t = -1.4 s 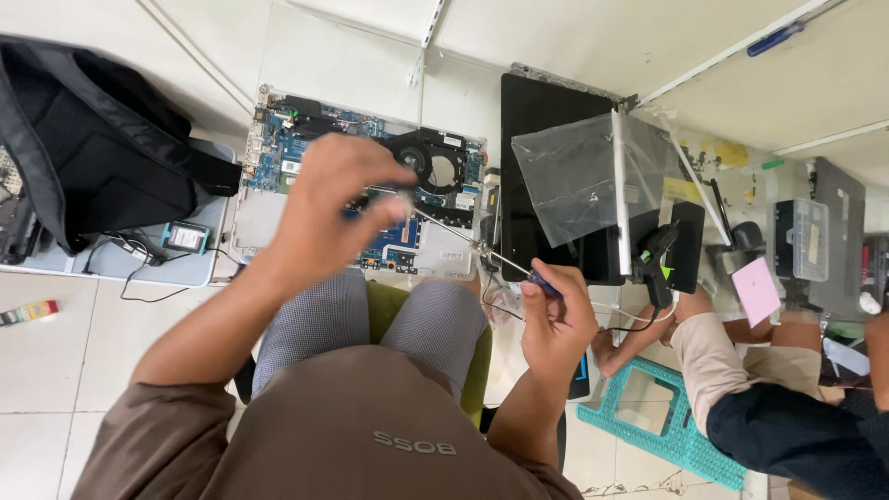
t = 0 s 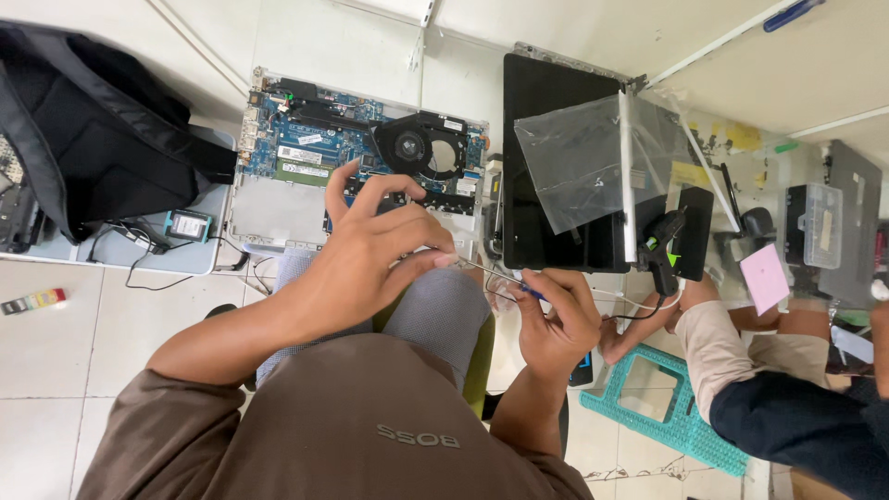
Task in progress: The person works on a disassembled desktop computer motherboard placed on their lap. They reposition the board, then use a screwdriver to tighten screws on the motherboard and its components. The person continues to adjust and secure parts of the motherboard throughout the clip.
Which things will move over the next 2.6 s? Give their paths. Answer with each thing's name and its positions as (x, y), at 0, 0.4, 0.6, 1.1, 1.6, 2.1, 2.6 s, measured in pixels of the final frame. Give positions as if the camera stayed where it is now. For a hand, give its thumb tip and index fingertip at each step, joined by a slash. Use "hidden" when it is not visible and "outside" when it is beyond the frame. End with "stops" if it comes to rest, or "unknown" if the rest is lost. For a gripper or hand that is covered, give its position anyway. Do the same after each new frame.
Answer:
blue-handled screwdriver: (511, 282) (504, 279) (500, 278) (504, 260) (495, 258) stops
left hand: (447, 252)/(443, 255) (442, 245)/(437, 243) (432, 240)/(432, 236) (370, 188)/(398, 204) (381, 190)/(402, 198) stops

